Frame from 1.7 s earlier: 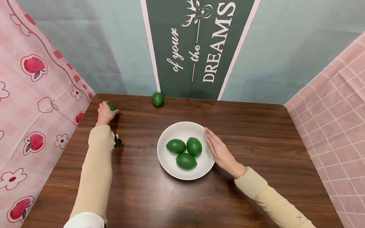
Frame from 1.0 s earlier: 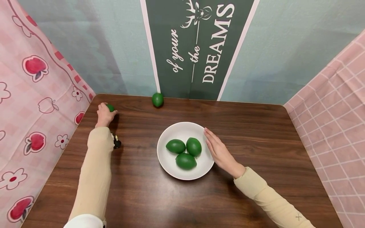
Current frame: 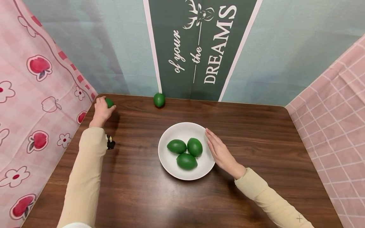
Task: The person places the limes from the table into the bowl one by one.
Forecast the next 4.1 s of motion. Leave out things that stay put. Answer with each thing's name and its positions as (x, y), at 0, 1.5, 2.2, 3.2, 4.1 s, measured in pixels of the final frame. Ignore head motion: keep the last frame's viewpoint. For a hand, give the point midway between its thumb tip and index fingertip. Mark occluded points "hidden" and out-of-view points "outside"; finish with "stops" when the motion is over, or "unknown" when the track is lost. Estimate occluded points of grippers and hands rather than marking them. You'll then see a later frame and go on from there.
green lime: (108, 103) (111, 99) (115, 99) (124, 101) (136, 106)
left hand: (110, 101) (114, 96) (119, 96) (129, 99) (142, 104)

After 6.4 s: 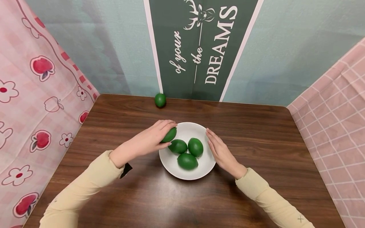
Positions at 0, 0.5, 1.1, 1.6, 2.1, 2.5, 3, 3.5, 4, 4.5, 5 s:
green lime: (169, 134) (172, 142) (176, 150) (174, 158) stops
left hand: (176, 135) (180, 144) (183, 152) (185, 155) (181, 149) (177, 141) (174, 132) (170, 125) (168, 118) (165, 110) (164, 106)

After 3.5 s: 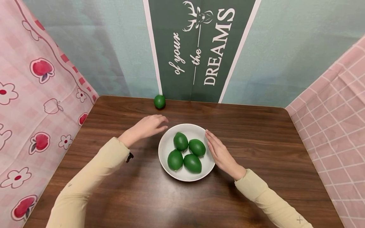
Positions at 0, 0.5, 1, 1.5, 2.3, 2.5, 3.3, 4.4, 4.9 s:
left hand: (170, 125) (168, 119) (165, 111) (164, 107) (160, 101) (159, 100) (161, 97) (166, 99) (165, 102)

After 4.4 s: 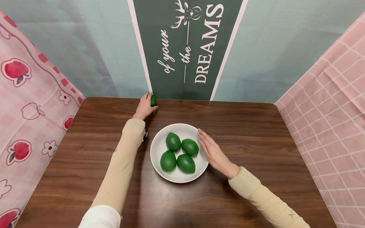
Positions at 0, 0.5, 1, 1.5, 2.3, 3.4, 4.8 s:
left hand: (156, 98) (156, 102) (155, 104) (154, 104) (156, 102) (160, 103) (163, 105)

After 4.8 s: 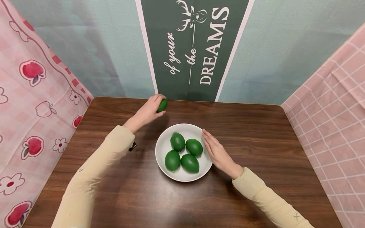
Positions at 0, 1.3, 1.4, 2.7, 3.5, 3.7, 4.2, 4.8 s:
green lime: (162, 106) (167, 115) (168, 116) (175, 127) (180, 135) (181, 137) (182, 142) hidden
left hand: (168, 105) (174, 115) (175, 116) (183, 127) (187, 135) (189, 138) (190, 144) unknown

